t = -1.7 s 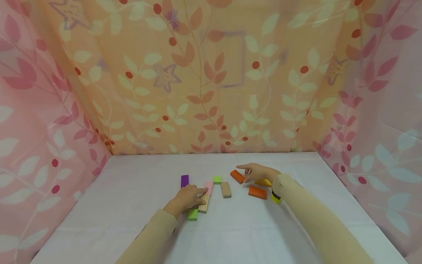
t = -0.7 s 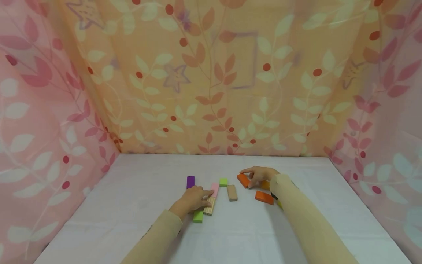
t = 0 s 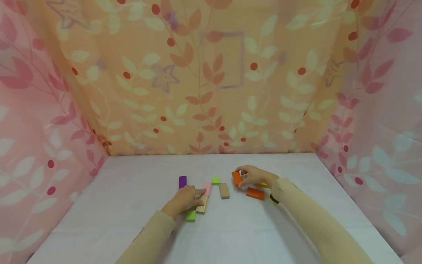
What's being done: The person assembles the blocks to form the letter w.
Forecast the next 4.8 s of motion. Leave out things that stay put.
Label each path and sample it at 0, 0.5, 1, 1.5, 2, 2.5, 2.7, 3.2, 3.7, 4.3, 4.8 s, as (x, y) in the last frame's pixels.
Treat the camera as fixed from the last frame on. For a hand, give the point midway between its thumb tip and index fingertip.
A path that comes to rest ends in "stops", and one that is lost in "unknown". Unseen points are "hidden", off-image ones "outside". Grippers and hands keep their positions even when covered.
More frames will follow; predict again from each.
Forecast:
orange rectangular block: (237, 178) (236, 181) (234, 194) (230, 208) (230, 208) (228, 205) stops
left hand: (204, 199) (204, 199) (204, 199) (204, 199) (204, 199) (204, 199) (204, 200) (206, 197) (221, 199) (226, 202) (227, 203)
right hand: (236, 180) (236, 184) (233, 197) (229, 209) (230, 213) (228, 211) (228, 211) (239, 203) (262, 195) (273, 200) (274, 204)

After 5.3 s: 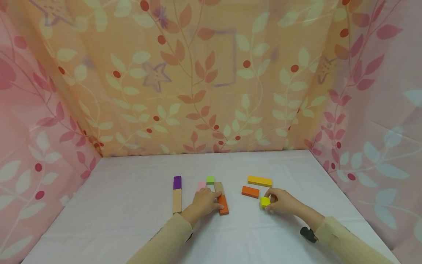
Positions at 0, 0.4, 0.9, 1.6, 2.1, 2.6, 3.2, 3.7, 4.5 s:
small yellow square block: (265, 202) (260, 204) (250, 211) (240, 217) (234, 217) stops
right hand: (265, 207) (259, 209) (251, 217) (240, 221) (233, 221) (232, 221) (238, 216) (250, 201) (255, 195)

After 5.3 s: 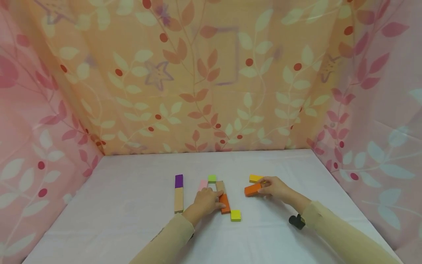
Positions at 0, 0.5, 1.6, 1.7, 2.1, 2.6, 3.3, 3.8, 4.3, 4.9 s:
orange rectangular block: (253, 189) (249, 195) (243, 202) (243, 202) (243, 202) (244, 203) (244, 203) (243, 202) (254, 201) (259, 205)
right hand: (257, 189) (249, 190) (243, 201) (243, 201) (243, 199) (256, 190) (255, 192) (244, 206) (255, 205) (265, 188)

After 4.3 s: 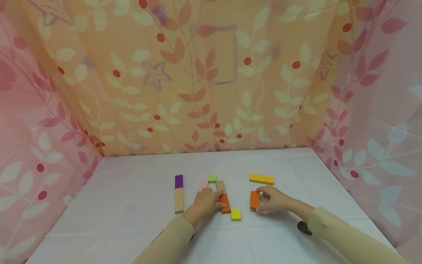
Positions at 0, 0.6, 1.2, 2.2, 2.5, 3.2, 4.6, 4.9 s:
long yellow block: (262, 179) (262, 179) (262, 179) (252, 183) (247, 190) (244, 196) stops
right hand: (255, 204) (265, 187) (270, 183) (255, 175) (247, 181) (241, 191) (259, 205) (258, 206)

